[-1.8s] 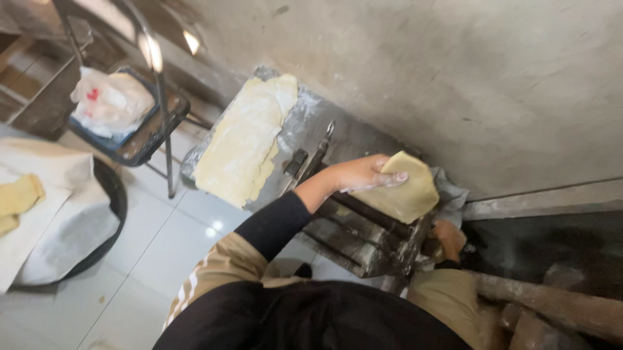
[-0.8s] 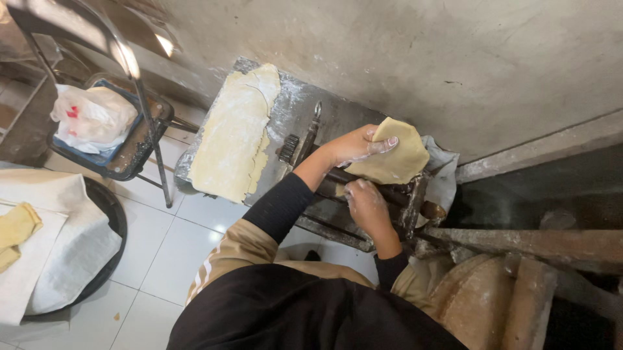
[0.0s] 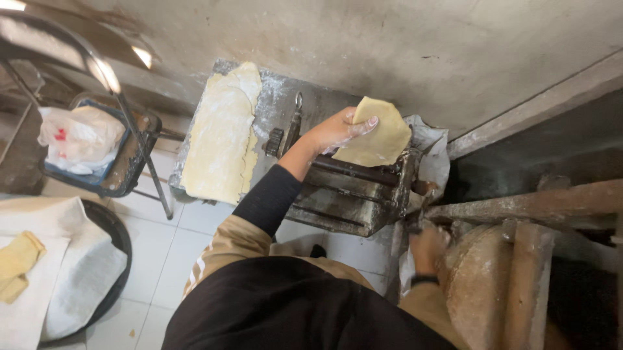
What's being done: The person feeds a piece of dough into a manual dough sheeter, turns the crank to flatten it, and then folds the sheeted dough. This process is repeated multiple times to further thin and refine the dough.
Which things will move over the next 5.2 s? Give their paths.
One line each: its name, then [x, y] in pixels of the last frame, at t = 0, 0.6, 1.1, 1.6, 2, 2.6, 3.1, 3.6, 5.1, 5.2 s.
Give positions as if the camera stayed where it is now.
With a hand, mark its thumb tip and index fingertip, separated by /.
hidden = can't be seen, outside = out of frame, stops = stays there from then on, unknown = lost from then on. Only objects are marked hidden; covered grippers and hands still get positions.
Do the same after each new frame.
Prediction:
pale yellow dough piece: [378, 136] [386, 143] [377, 142] [370, 155] [375, 150] [374, 155] [371, 161] [363, 161] [350, 198] [346, 204]
metal crank handle of the dough sheeter: [426, 235] [491, 143] [457, 252] [436, 169] [481, 242] [436, 209] [504, 158] [447, 246] [436, 179] [429, 209]
left hand: [375, 123]/[381, 127] [387, 135]/[389, 126] [379, 125]/[384, 117] [371, 136]/[376, 126] [376, 139]/[384, 128] [373, 144]/[378, 132] [372, 150]/[374, 137] [343, 201]/[326, 180] [346, 226]/[349, 225] [347, 228]/[350, 226]
right hand: [411, 237]/[426, 228] [475, 135]/[477, 136] [433, 247]/[439, 240] [436, 154]/[441, 155] [453, 249]/[463, 248] [414, 205]/[425, 200] [475, 162]/[483, 158] [426, 257]/[437, 253] [416, 184]/[426, 180] [411, 214]/[421, 211]

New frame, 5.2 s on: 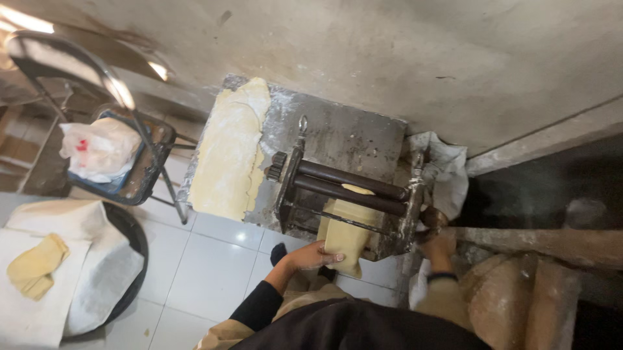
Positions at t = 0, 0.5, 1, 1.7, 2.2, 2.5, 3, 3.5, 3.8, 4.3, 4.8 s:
pale yellow dough piece: [346, 231] [350, 246] [360, 274] [181, 194] [146, 181] [193, 195] [206, 187] [204, 192] [209, 193] [207, 201] [168, 178]
metal crank handle of the dough sheeter: [436, 241] [519, 201] [444, 264] hidden hidden hidden hidden hidden hidden hidden hidden
left hand: [345, 257]/[349, 252] [344, 273]/[348, 268] [354, 281]/[361, 272] [153, 161]/[180, 140] [151, 238]/[160, 211] [191, 234]/[199, 226] [209, 199]/[206, 187] [208, 181]/[194, 171] [217, 185]/[205, 171] [211, 197]/[211, 185] [141, 176]/[145, 163]
right hand: [418, 241]/[429, 238] [493, 205]/[503, 201] [430, 254]/[441, 239] [240, 194]/[238, 178] [190, 229]/[190, 199] [212, 218]/[214, 211] [214, 195]/[222, 183] [218, 204]/[227, 192] [216, 209]/[230, 198] [213, 218]/[236, 199] [209, 187]/[207, 179]

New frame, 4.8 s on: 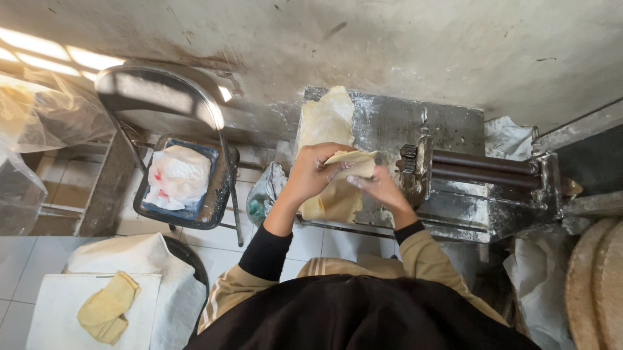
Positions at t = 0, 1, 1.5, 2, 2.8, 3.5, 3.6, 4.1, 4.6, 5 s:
pale yellow dough piece: [349, 170] [338, 194] [335, 195] [363, 203] [409, 202] [460, 195] [469, 193] [501, 186] [502, 171] [515, 161]
left hand: [347, 165]/[352, 151] [330, 182]/[326, 171] [335, 191]/[327, 180] [364, 210]/[361, 198] [390, 225]/[398, 216] [466, 231]/[468, 215] [480, 227]/[479, 208] [483, 183]/[489, 180] [500, 169]/[498, 156] [525, 158]/[514, 143]
right hand: [352, 182]/[349, 175] [337, 199]/[343, 194] [339, 188]/[344, 175] [371, 202]/[369, 195] [449, 157]/[419, 161] [499, 218]/[481, 201] [503, 216]/[494, 198] [535, 198]/[522, 191] [526, 193]/[511, 185] [521, 194]/[515, 186]

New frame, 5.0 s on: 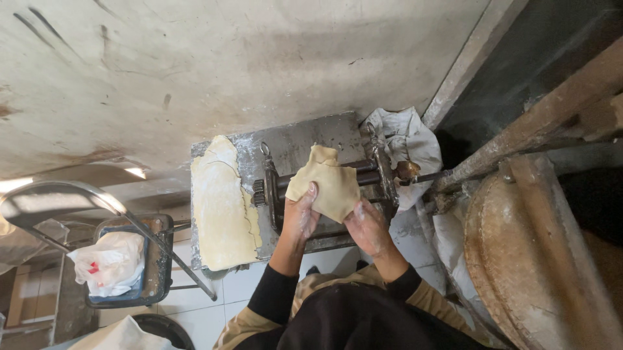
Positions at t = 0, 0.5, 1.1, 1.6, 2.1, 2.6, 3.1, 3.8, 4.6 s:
pale yellow dough piece: [326, 183] [330, 171] [338, 156] [337, 163] [334, 159] [340, 164] [342, 155] [333, 169] [341, 166]
metal crank handle of the dough sheeter: [434, 176] [434, 176] [434, 176] [433, 182] [484, 191] [452, 107] [436, 168] [478, 153] [456, 219]
left hand: [312, 185]/[313, 170] [314, 168]/[317, 153] [332, 153]/[330, 140] [335, 157]/[339, 145] [330, 160]/[331, 148] [329, 167]/[337, 156] [326, 150]/[333, 139] [324, 183]/[330, 177] [328, 163]/[329, 154]
right hand: [353, 205]/[347, 199] [352, 184]/[349, 172] [373, 154]/[369, 152] [430, 192]/[421, 170] [466, 168]/[472, 180] [442, 106]/[447, 108] [416, 168]/[420, 167] [471, 140]/[475, 158] [436, 220]/[441, 212]

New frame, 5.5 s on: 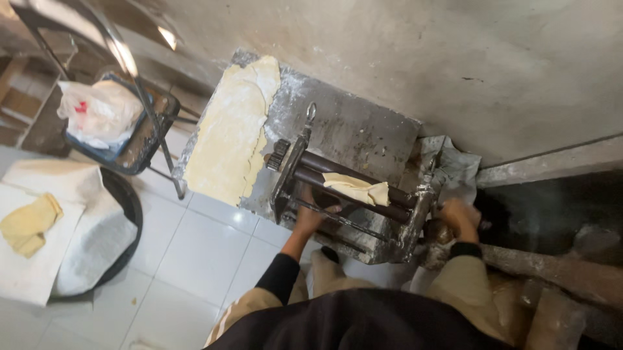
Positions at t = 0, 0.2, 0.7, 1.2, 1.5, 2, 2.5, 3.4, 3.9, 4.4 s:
pale yellow dough piece: [357, 190] [357, 190] [341, 220] [343, 229] [339, 223] [329, 229] [336, 231] [333, 249] [324, 260] [323, 256]
metal crank handle of the dough sheeter: [458, 213] [438, 274] [518, 269] [460, 208] [438, 260] [485, 293] [461, 202] [479, 191] [459, 307] [469, 201]
left hand: [338, 210]/[317, 180] [345, 197]/[345, 178] [332, 240]/[340, 229] [331, 242]/[342, 233] [329, 239]/[339, 231] [318, 250]/[328, 241] [328, 260]/[333, 257] [325, 265]/[335, 258] [316, 269]/[329, 259] [320, 269]/[330, 258]
right hand: [432, 212]/[441, 211] [414, 257]/[426, 258] [502, 238]/[506, 255] [442, 202]/[446, 202] [421, 250]/[430, 249] [456, 283]/[472, 275] [432, 199]/[442, 201] [464, 181]/[469, 185] [430, 307]/[443, 312] [450, 191]/[459, 184]

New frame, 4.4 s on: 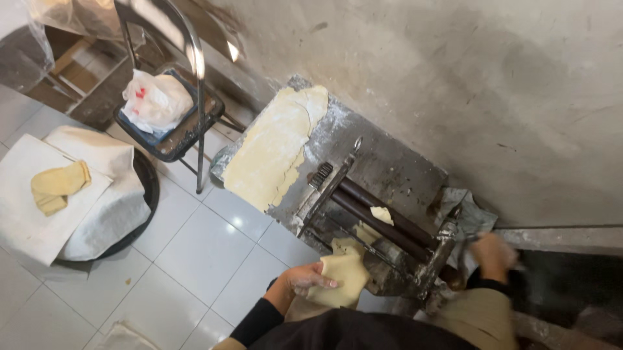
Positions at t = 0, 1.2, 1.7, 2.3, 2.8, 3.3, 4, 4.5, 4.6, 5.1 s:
pale yellow dough piece: [343, 274] [340, 280] [337, 291] [334, 300] [329, 282] [332, 272] [247, 203] [257, 171] [262, 189] [269, 194]
metal crank handle of the dough sheeter: [491, 250] [462, 281] [552, 289] [481, 287] [481, 287] [481, 287] [481, 287] hidden hidden hidden
left hand: [337, 286]/[346, 278] [331, 294]/[342, 285] [329, 305]/[341, 293] [323, 323]/[336, 307] [315, 328]/[328, 302] [315, 284]/[314, 271] [213, 191]/[209, 177] [228, 188]/[231, 178] [232, 212]/[230, 206] [259, 189]/[262, 173]
right hand: [471, 237]/[480, 232] [436, 267]/[443, 262] [518, 284]/[534, 280] [474, 309]/[482, 310] [343, 265]/[332, 257] [352, 292]/[351, 272] [282, 185]/[279, 174] [272, 201]/[268, 190] [269, 227]/[267, 219] [263, 228]/[263, 227]

